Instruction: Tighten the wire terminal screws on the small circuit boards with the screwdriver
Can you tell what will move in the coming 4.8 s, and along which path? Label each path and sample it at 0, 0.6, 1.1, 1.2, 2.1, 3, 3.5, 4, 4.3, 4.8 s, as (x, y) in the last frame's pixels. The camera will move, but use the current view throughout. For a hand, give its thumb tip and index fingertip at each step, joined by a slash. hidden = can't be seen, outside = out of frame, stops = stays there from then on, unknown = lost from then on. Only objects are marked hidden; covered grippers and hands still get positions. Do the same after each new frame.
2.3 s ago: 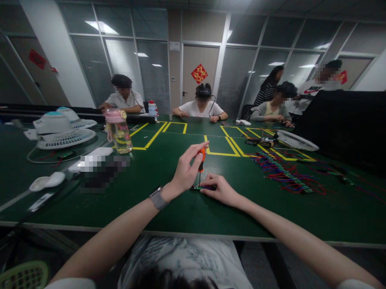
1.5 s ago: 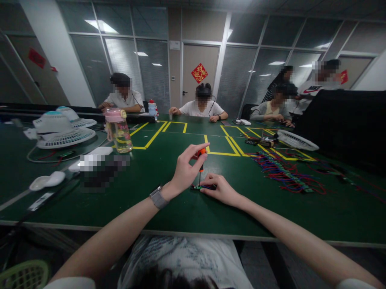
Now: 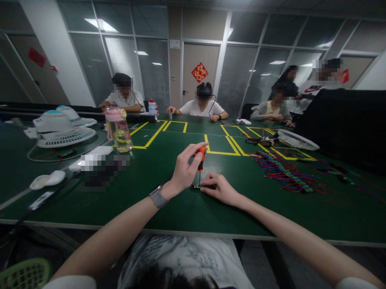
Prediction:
right hand: (201, 189)/(198, 187) (201, 190)/(198, 187) (201, 190)/(197, 186) (201, 190)/(197, 186) (201, 190)/(198, 187) (201, 190)/(196, 184) (204, 190)/(196, 182) (203, 190)/(206, 185) (203, 190)/(210, 188) (203, 190)/(210, 189)

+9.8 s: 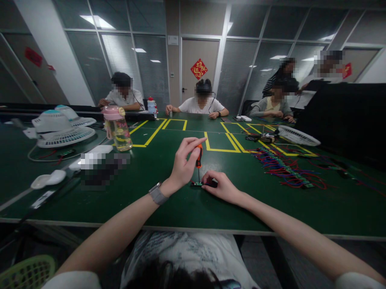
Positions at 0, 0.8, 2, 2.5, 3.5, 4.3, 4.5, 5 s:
orange and black screwdriver: (198, 161) (199, 161) (198, 160) (197, 159) (191, 174) (191, 169) (186, 153) (177, 144)
small green circuit board with wires and black holder: (197, 184) (197, 184) (197, 184) (197, 184) (198, 184) (205, 176) (205, 177) (202, 178)
left hand: (199, 149)/(207, 141) (205, 151)/(207, 142) (200, 149)/(206, 137) (204, 151)/(204, 142) (194, 187)/(197, 181) (198, 182)/(200, 170) (195, 159)/(195, 154) (185, 146)/(187, 143)
right hand: (204, 187)/(205, 185) (204, 186)/(204, 185) (205, 187)/(200, 187) (205, 187)/(198, 188) (201, 185)/(198, 187) (210, 175)/(208, 177) (212, 175)/(210, 177) (205, 177)/(205, 179)

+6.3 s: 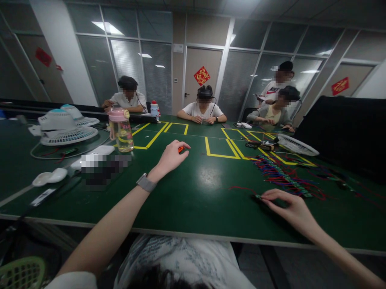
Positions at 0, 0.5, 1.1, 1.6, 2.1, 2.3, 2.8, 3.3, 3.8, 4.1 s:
small green circuit board with wires and black holder: (258, 197) (285, 199) (283, 202) (283, 203) (284, 204) (307, 210) (313, 203) (310, 199) stops
right hand: (263, 201)/(263, 201) (291, 204)/(290, 202) (289, 207)/(289, 206) (289, 206)/(289, 209) (298, 212)/(290, 211) (323, 219)/(313, 216) (320, 216)/(314, 205) (314, 217)/(308, 208) (315, 213)/(318, 199) (318, 214)/(320, 200)

